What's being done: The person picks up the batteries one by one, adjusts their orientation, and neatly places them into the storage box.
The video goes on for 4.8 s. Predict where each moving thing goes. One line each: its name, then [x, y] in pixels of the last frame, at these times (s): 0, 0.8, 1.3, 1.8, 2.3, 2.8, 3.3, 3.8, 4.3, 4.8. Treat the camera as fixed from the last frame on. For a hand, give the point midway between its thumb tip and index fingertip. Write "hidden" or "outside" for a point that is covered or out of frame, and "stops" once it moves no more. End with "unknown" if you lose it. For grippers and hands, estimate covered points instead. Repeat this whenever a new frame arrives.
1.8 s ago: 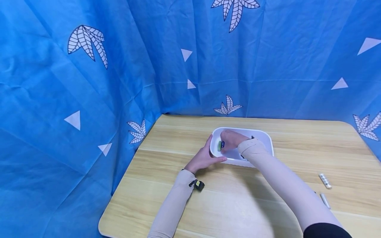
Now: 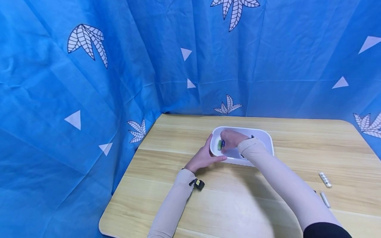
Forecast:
right hand: [221, 149] [220, 143] [227, 132] [256, 132] [293, 140] [310, 153] [318, 167] [321, 177] [323, 181] [326, 179]

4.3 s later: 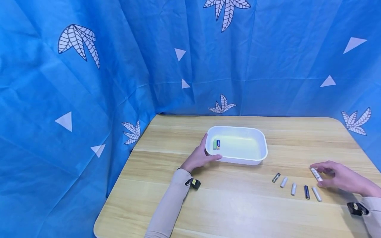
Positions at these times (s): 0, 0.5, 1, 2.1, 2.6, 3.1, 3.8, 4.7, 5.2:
white patterned battery: [317, 175] [317, 174] [316, 172] [299, 156] [287, 148] [275, 142] [252, 134] [230, 133] [225, 137]
right hand: [312, 177] [315, 175] [313, 174] [296, 158] [283, 149] [271, 144] [249, 136] [226, 135] [221, 140]

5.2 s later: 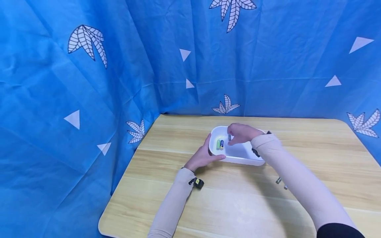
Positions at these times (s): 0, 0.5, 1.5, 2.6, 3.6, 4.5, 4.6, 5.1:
white patterned battery: [230, 137] [228, 140] [225, 143] stops
right hand: [225, 140] [224, 144] [223, 149] [222, 149] [223, 149] [224, 150] [224, 148] [227, 138]

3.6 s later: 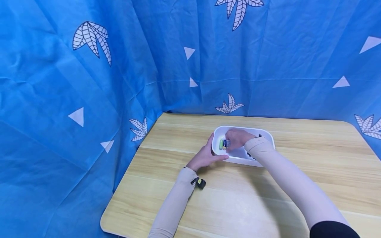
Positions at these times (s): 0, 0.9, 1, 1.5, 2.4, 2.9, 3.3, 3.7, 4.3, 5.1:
right hand: [225, 148] [227, 148] [226, 147] [230, 137] [263, 142] [276, 157] [280, 167] [283, 179] [283, 182] [281, 183]

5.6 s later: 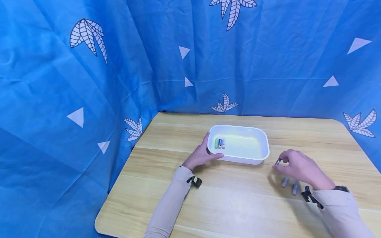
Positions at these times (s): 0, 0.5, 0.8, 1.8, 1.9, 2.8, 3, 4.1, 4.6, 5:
black and gray battery: [278, 162] [269, 151] [264, 146] [239, 132] [237, 132] [229, 140] [229, 141] stops
right hand: [273, 166] [265, 155] [261, 149] [236, 136] [234, 136] [226, 145] [226, 145] [224, 148] stops

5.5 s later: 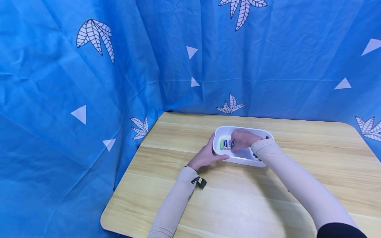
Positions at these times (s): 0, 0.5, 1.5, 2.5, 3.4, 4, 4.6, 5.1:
pale lavender battery: [292, 188] [292, 188] [292, 188] [292, 188] [295, 187] [290, 172] [278, 155] [260, 141]
right hand: [230, 149] [231, 143] [272, 154] [290, 185] [291, 191] [287, 174] [275, 157] [257, 142]

